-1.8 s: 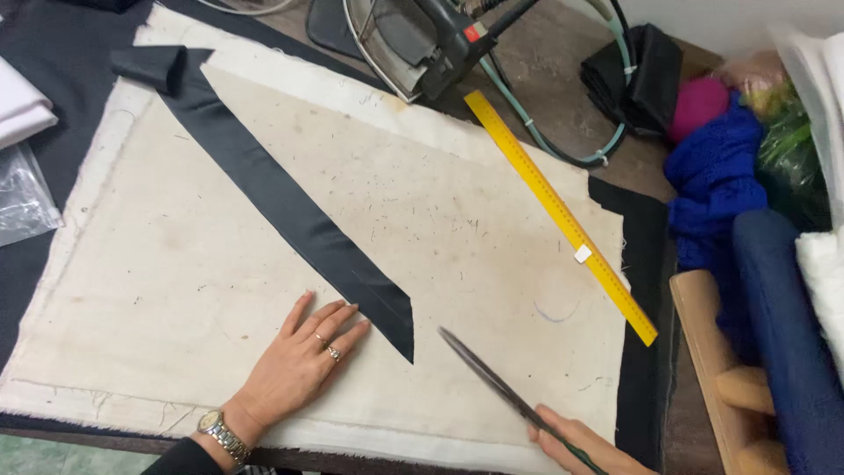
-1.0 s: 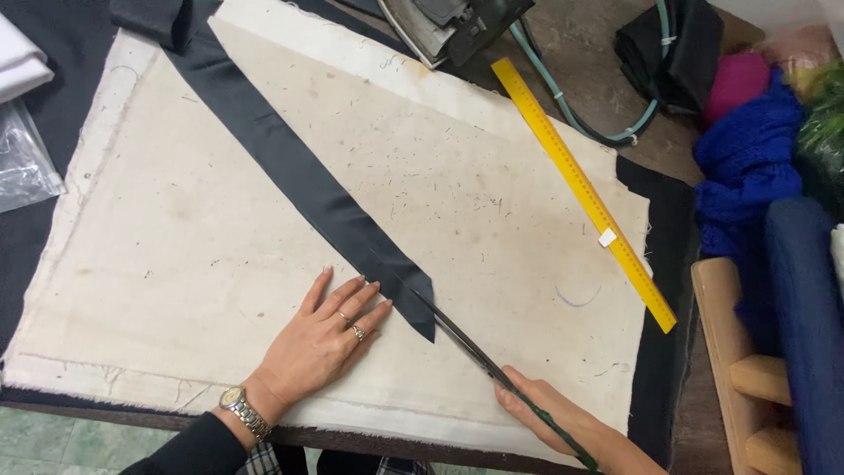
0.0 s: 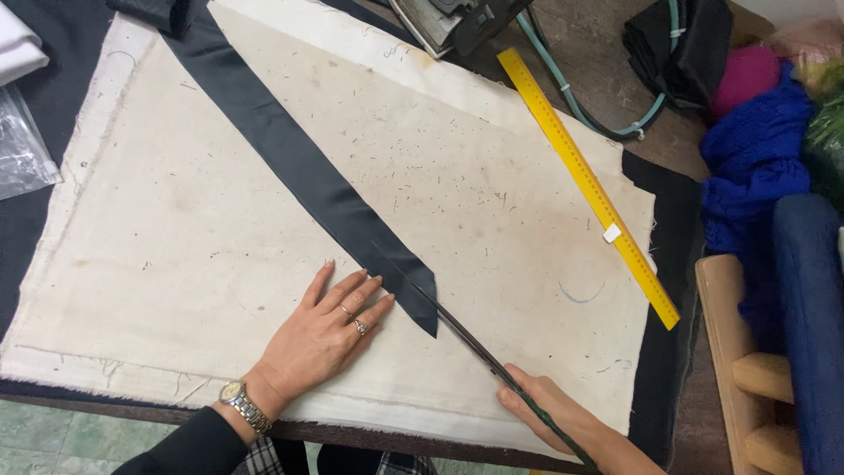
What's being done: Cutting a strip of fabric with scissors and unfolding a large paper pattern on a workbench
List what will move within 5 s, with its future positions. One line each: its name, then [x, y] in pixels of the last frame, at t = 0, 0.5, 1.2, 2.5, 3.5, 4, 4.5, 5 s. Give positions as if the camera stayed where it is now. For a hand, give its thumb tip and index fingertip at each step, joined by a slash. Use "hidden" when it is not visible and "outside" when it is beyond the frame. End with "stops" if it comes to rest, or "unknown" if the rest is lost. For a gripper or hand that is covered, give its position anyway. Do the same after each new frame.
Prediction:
large green-handled scissors: [498, 369] [498, 370] [481, 357] [460, 334] [438, 313] [427, 299] [416, 286] [417, 285]
black fabric strip: [302, 172] [302, 170] [299, 169] [297, 164] [288, 157] [289, 154] [280, 145] [279, 141]
left hand: [376, 325]/[391, 296] [376, 325]/[391, 296] [377, 323]/[387, 293] [328, 259]/[342, 233] [332, 257]/[335, 227] [276, 198]/[283, 169] stops
right hand: [498, 390]/[500, 399] [499, 392]/[497, 402] [476, 370]/[488, 386] [456, 348]/[453, 364] [428, 322]/[440, 343] [416, 307]/[430, 331] [404, 295]/[421, 316] [404, 292]/[423, 317]

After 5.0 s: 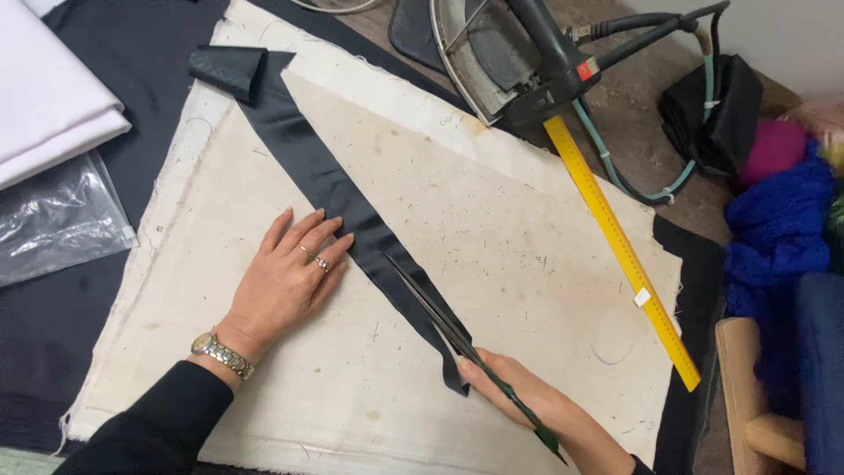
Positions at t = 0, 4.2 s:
black fabric strip: [347, 208] [377, 238]
left hand: [343, 262]/[351, 235] outside

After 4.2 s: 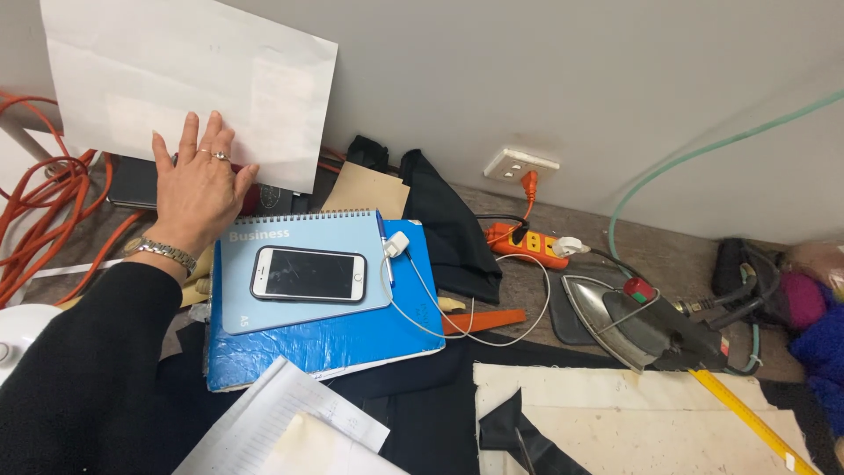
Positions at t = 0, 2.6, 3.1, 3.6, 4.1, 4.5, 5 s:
black fabric strip: [530, 446] [530, 446] [530, 446] [530, 446] outside outside outside
left hand: [257, 164]/[229, 132] [291, 201]/[268, 161] outside/[503, 453] outside outside [501, 445]/[511, 421] outside

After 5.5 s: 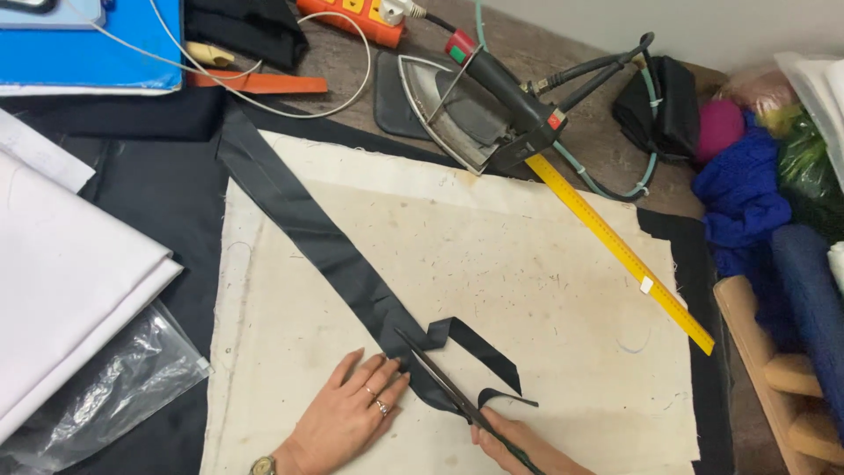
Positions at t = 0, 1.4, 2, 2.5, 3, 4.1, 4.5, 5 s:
large green-handled scissors: [467, 406] [476, 407] [472, 402] [462, 391] [463, 386] [441, 367] [441, 367] [431, 354]
black fabric strip: [367, 297] [368, 295] [369, 293] [369, 295] [368, 295] [357, 282] stops
left hand: [401, 403]/[406, 374] [396, 384]/[398, 354] [396, 384]/[398, 356] [396, 384]/[397, 354] [396, 383]/[396, 354] [335, 302]/[341, 274] stops
right hand: [483, 435]/[481, 418] [478, 428]/[489, 446] [471, 422]/[483, 439] [457, 408]/[477, 420] [458, 401]/[472, 413] [433, 377]/[452, 398] [433, 377]/[453, 397] [423, 367]/[429, 382]

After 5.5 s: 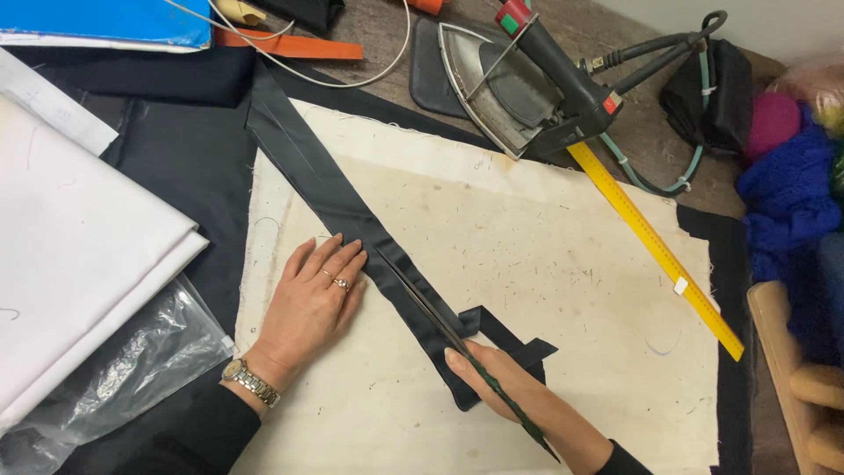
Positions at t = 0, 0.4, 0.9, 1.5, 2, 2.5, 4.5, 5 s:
large green-handled scissors: [460, 347] [443, 325] [445, 327] [425, 305] [427, 305] [406, 285] hidden hidden
black fabric strip: [381, 263] [372, 253] [367, 249] [359, 241] [359, 239] [352, 236] [226, 108] [226, 108]
left hand: [364, 282]/[366, 253] [362, 280]/[357, 262] [333, 246]/[337, 217] [325, 237]/[329, 208] [325, 237]/[325, 208] [324, 234]/[315, 202] outside outside
right hand: [448, 353]/[467, 375] [429, 333]/[457, 357] [430, 334]/[446, 353] [405, 309]/[437, 334] [407, 309]/[439, 333] [380, 285]/[392, 315] unknown

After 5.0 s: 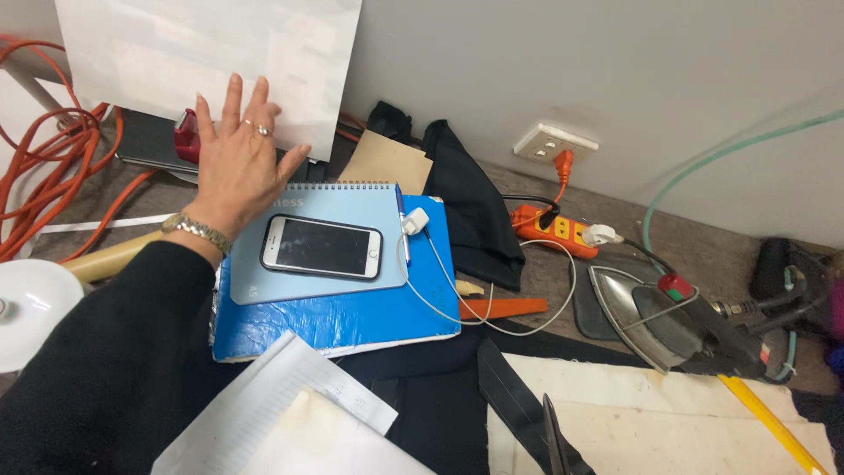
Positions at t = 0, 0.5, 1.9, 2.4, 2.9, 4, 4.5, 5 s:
black fabric strip: [522, 416] [522, 416] [522, 416] outside outside outside outside outside
left hand: [309, 147]/[278, 112] [425, 329]/[428, 290] outside outside outside outside outside outside/[556, 470]

